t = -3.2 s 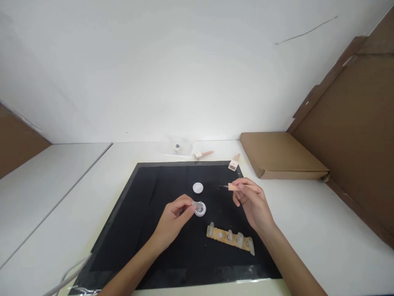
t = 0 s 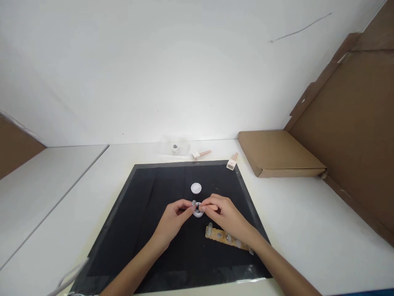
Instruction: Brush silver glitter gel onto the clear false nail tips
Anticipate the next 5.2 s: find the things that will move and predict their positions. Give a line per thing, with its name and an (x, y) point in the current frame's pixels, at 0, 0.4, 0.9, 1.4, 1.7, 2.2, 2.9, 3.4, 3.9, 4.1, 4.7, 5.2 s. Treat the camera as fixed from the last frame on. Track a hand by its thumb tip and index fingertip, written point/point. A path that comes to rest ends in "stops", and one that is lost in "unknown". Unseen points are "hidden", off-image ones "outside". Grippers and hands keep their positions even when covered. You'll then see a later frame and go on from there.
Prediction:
pink-handled nail gel brush: (209, 207) (210, 206) (209, 206) (209, 206) (208, 206) (210, 205) (215, 209) (217, 211) (218, 208) (219, 215) (220, 212) (217, 207)
clear false nail tip: (194, 205) (194, 205) (192, 203) (192, 204) (192, 203) (192, 202) (195, 212) (199, 218) stops
left hand: (198, 205)/(199, 208) (197, 205)/(199, 208) (196, 204)/(197, 206) (196, 204)/(197, 207) (196, 204)/(197, 207) (196, 203)/(196, 206) (197, 212)/(200, 215) (196, 215)/(201, 218) stops
right hand: (204, 207)/(199, 211) (204, 204)/(201, 212) (202, 205)/(199, 209) (202, 205)/(200, 211) (202, 205)/(199, 210) (206, 199)/(204, 208) (214, 208)/(207, 211) (214, 209)/(210, 216) (214, 205)/(210, 213) (213, 211)/(211, 222) (215, 208)/(210, 220) (213, 205)/(206, 209)

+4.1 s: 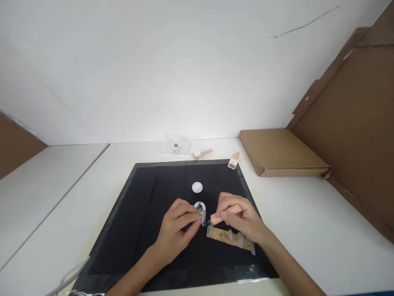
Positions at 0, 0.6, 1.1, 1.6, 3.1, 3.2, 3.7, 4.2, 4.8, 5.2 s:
pink-handled nail gel brush: (223, 215) (224, 212) (220, 207) (216, 207) (215, 214) (215, 213) (214, 215) (217, 208) (216, 210) (216, 212)
clear false nail tip: (203, 219) (203, 219) (203, 217) (192, 203) (195, 208) (195, 208) (193, 210) (194, 209) (193, 212) (193, 212)
left hand: (200, 217)/(206, 220) (199, 216)/(205, 220) (199, 215)/(204, 220) (195, 207)/(195, 209) (197, 209)/(193, 214) (196, 208)/(194, 214) (196, 208)/(193, 217) (197, 208)/(193, 216) (201, 214)/(199, 216) (201, 214)/(198, 219)
right hand: (217, 210)/(214, 222) (218, 208)/(214, 219) (216, 205)/(209, 209) (213, 209)/(204, 204) (211, 215)/(200, 211) (211, 216)/(201, 210) (211, 216)/(200, 211) (213, 208)/(204, 204) (209, 212)/(202, 211) (210, 213)/(204, 211)

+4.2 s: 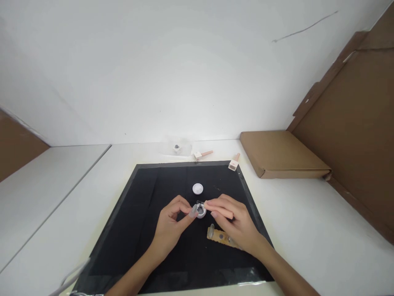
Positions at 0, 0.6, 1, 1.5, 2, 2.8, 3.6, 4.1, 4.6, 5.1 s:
pink-handled nail gel brush: (217, 210) (216, 212) (216, 214) (215, 216) (218, 218) (220, 220) (219, 221) (218, 212) (217, 219) (220, 215)
clear false nail tip: (194, 210) (193, 214) (193, 214) (193, 214) (196, 215) (198, 220) (200, 220) (202, 224) (202, 223) (199, 220)
left hand: (197, 210)/(193, 218) (201, 216)/(199, 218) (201, 216)/(198, 221) (202, 216)/(197, 221) (198, 214)/(198, 221) (196, 215)/(196, 225) (197, 216)/(199, 227) (198, 219)/(201, 230) (199, 218)/(201, 228) (197, 216)/(196, 226)
right hand: (213, 210)/(204, 206) (209, 214)/(202, 213) (210, 215)/(204, 213) (209, 216)/(202, 213) (212, 219)/(207, 217) (213, 221)/(207, 226) (211, 220)/(206, 228) (212, 211)/(206, 217) (209, 218)/(208, 223) (212, 215)/(207, 214)

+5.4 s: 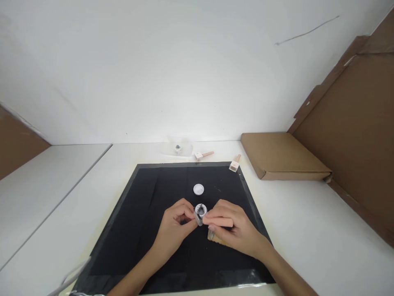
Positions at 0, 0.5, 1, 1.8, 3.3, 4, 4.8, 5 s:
left hand: (200, 218)/(194, 226) (200, 219)/(193, 226) (197, 218)/(194, 226) (194, 213)/(196, 223) stops
right hand: (210, 224)/(203, 223) (215, 219)/(207, 222) (210, 226)/(202, 226) (210, 224)/(201, 222) (211, 220)/(203, 217) (209, 225)/(201, 224) (210, 227)/(203, 227) (211, 228)/(206, 231)

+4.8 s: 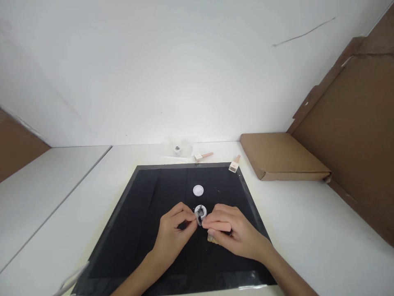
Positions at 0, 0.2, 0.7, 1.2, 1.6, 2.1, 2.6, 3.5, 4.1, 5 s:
pink-handled nail gel brush: (216, 225) (216, 227) (216, 221) (219, 225) (218, 225) (217, 217) (217, 226) (214, 221) stops
left hand: (195, 216)/(196, 226) (195, 216)/(197, 226) (198, 220)/(200, 232) (196, 217)/(199, 226) (197, 219)/(203, 224) (197, 219)/(202, 227) (197, 218)/(201, 227) (197, 221)/(200, 230) (201, 224)/(201, 229) (206, 229)/(203, 230)
right hand: (210, 229)/(203, 230) (211, 230)/(206, 234) (210, 222)/(202, 222) (212, 226)/(206, 232) (209, 226)/(204, 234) (211, 218)/(204, 222) (210, 226)/(207, 231) (207, 223)/(204, 225) (209, 226)/(207, 234) (208, 226)/(203, 228)

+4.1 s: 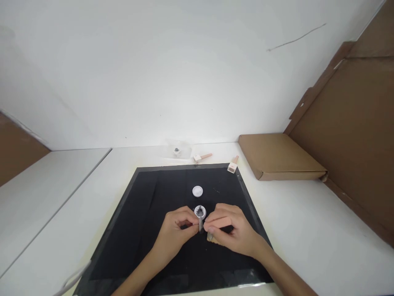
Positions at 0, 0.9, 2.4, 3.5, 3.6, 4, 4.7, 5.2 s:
clear false nail tip: (201, 225) (199, 225) (201, 221) (203, 223) (204, 225) (208, 236) stops
left hand: (201, 224)/(202, 229) (206, 228)/(203, 229) (205, 221)/(205, 228) (205, 227)/(206, 233) (204, 230)/(207, 236) (207, 236)/(208, 250) (209, 236)/(211, 250) (208, 236)/(212, 244)
right hand: (209, 225)/(207, 234) (208, 226)/(203, 228) (214, 225)/(206, 228) (217, 223)/(214, 239) (215, 224)/(214, 240) (212, 223)/(216, 236) (211, 223)/(215, 232) (213, 220)/(216, 230)

